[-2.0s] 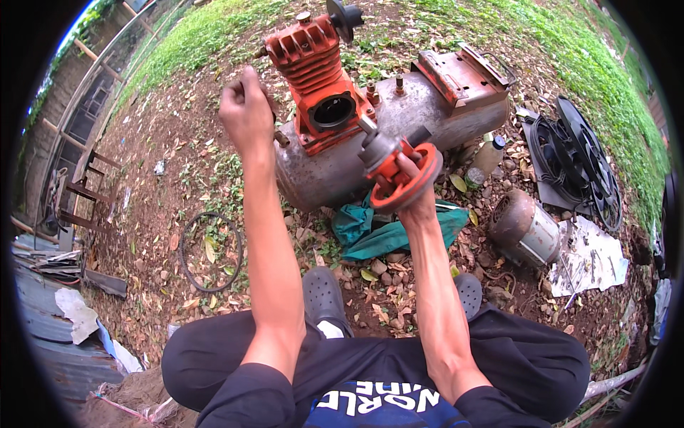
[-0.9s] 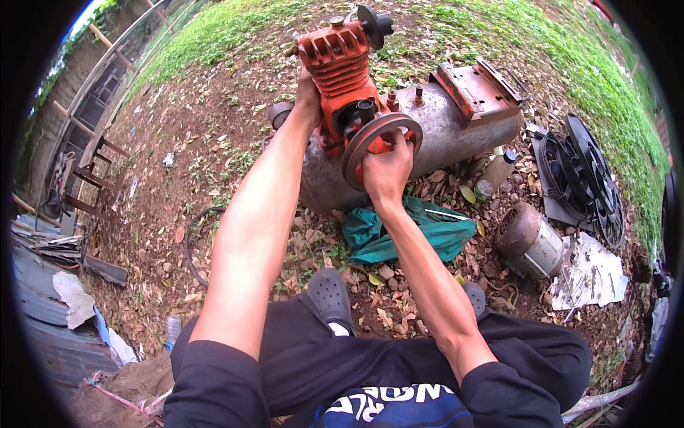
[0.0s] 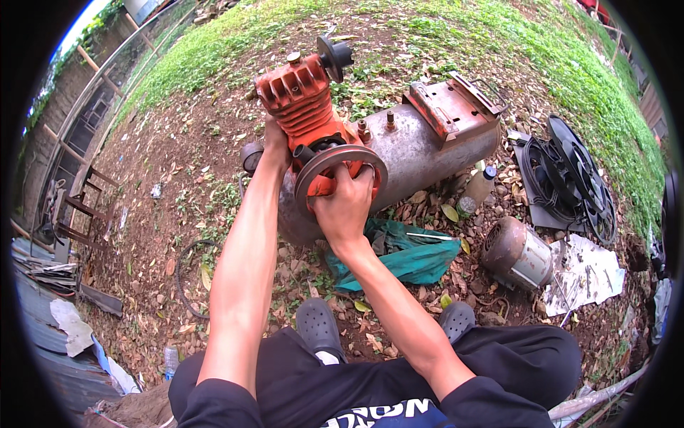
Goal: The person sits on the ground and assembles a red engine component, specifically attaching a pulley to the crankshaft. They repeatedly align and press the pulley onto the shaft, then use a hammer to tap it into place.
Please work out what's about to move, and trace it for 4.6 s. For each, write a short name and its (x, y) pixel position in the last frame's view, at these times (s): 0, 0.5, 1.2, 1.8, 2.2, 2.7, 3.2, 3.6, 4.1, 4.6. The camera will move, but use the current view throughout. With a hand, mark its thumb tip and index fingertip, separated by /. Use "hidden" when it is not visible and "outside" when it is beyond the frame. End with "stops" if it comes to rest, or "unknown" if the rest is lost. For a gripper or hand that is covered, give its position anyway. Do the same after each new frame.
red pulley with crankshaft assembly: (338, 173) (338, 172) (340, 182) (352, 182) (344, 170) (350, 172) (335, 174) (353, 175) (356, 168) (359, 175)
left hand: (282, 101)/(300, 95) (282, 102)/(300, 98) (286, 97)/(305, 91) (287, 95)/(309, 93) (288, 98)/(310, 94) (295, 97)/(310, 90) (290, 99)/(307, 96) (292, 94)/(316, 94) (292, 97)/(314, 95) (289, 96)/(310, 95)
right hand: (326, 183)/(333, 164) (323, 180)/(333, 155) (328, 181)/(345, 164) (346, 175)/(356, 164) (335, 176)/(347, 154) (339, 164)/(351, 154) (330, 183)/(342, 150) (346, 175)/(357, 157) stops

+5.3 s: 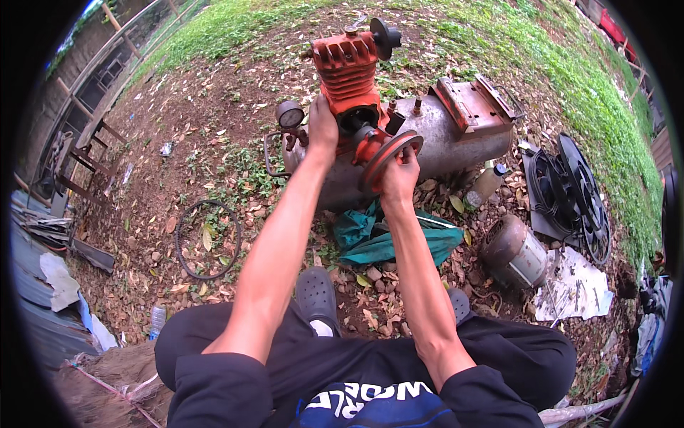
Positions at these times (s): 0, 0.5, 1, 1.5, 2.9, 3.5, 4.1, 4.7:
red pulley with crankshaft assembly: (385, 155) (408, 175) (406, 188) (411, 187) (424, 200) (426, 204) (426, 187) (417, 188)
left hand: (317, 95)/(333, 96) (380, 144)/(410, 162) (395, 162)/(420, 175) (409, 163)/(415, 164) (429, 183)/(409, 151) (422, 173)/(415, 150) (417, 153)/(429, 165) (407, 154)/(407, 146)
right hand: (386, 139)/(387, 137) (409, 165)/(415, 158) (403, 197)/(416, 181) (424, 187)/(417, 184) (449, 190)/(432, 175) (443, 190)/(429, 185) (431, 186)/(438, 175) (436, 177)/(423, 178)

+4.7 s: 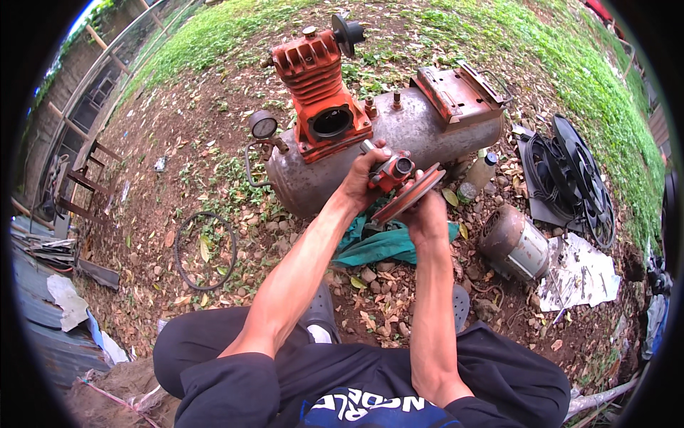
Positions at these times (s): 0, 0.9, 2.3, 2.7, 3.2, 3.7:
red pulley with crankshaft assembly: (401, 185) (439, 197) (422, 199) (415, 196) (406, 199) (405, 200)
left hand: (386, 151)/(388, 142) (359, 140)/(323, 115) (347, 139)/(326, 126) (350, 145)/(328, 123) (354, 149)/(330, 121) (355, 161)/(332, 119)
right hand: (419, 172)/(406, 174) (454, 193)/(453, 185) (437, 187)/(435, 180) (428, 184)/(427, 181) (420, 188)/(414, 185) (419, 192)/(412, 182)

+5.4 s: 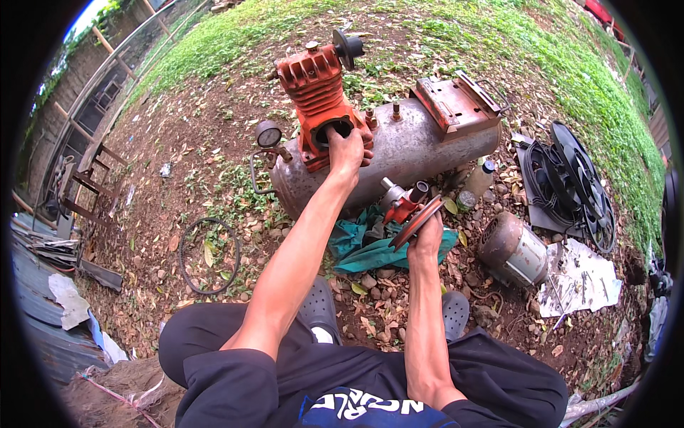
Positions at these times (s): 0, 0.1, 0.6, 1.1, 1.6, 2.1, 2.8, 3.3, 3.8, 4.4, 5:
red pulley with crankshaft assembly: (409, 213) (410, 214) (408, 215) (404, 217) (406, 217) (402, 218) (402, 216) (395, 213) (404, 207) (375, 178) (379, 178)
left hand: (365, 132)/(342, 125) (362, 132)/(340, 125) (342, 120)/(348, 124) (333, 118)/(344, 122) (340, 124)/(346, 133) (341, 120)/(355, 131) (341, 122)/(340, 122) (341, 124)/(341, 126) (347, 141)/(335, 133) (293, 123)/(290, 117) (342, 165)/(358, 159)
right hand: (425, 204)/(417, 197) (425, 205)/(418, 198) (419, 205)/(415, 196) (420, 205)/(413, 200) (419, 205)/(414, 199) (416, 207)/(410, 200) (415, 205)/(408, 199) (408, 202)/(402, 195) (416, 197)/(412, 192) (382, 163)/(384, 159) (388, 166)/(389, 162)

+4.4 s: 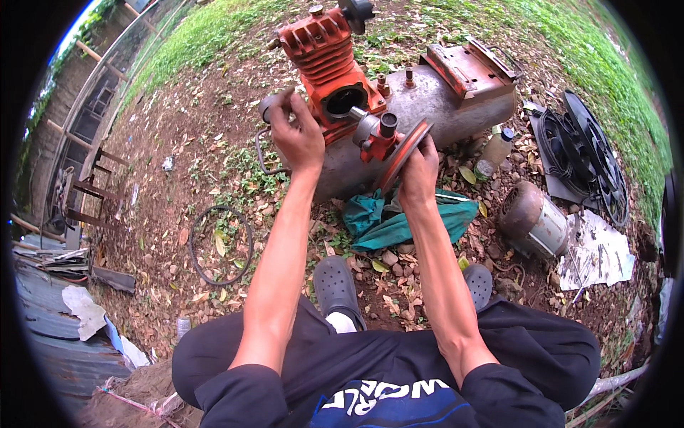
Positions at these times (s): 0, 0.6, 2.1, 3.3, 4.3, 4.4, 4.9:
red pulley with crankshaft assembly: (393, 148) (397, 149) (374, 134) (360, 116) (364, 123) (365, 124) (368, 134)
left hand: (299, 95)/(294, 90) (357, 136)/(372, 129) (346, 101)/(371, 123) (317, 86)/(369, 100) (320, 96)/(361, 106) (323, 100)/(361, 108) (342, 104)/(363, 119)
right hand: (400, 132)/(401, 127) (406, 135)/(407, 131) (361, 139)/(376, 111) (345, 112)/(370, 98) (355, 121)/(371, 100) (355, 122)/(370, 100) (355, 130)/(373, 112)

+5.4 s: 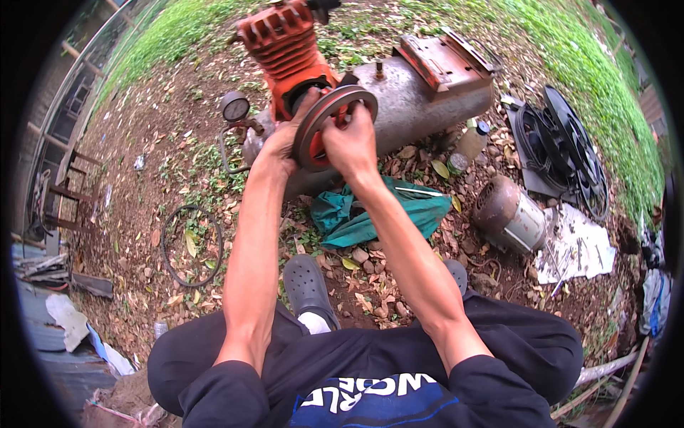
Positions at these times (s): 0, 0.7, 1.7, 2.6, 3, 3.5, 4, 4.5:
red pulley with crankshaft assembly: (332, 122) (333, 122) (331, 128) (334, 142) (337, 137) (342, 134) (348, 141) (335, 145)
left hand: (313, 91)/(329, 99) (308, 96)/(325, 113) (312, 106)/(307, 131) (316, 114)/(338, 118) (310, 117)/(335, 106) (307, 114)/(339, 102) (321, 129)/(353, 116) (297, 130)/(334, 124)
right hand: (323, 116)/(334, 105) (330, 105)/(327, 98) (335, 109)/(325, 106) (332, 142)/(345, 120) (356, 123)/(356, 130) (347, 148)/(379, 124) (371, 137)/(358, 142) (362, 135)/(324, 138)

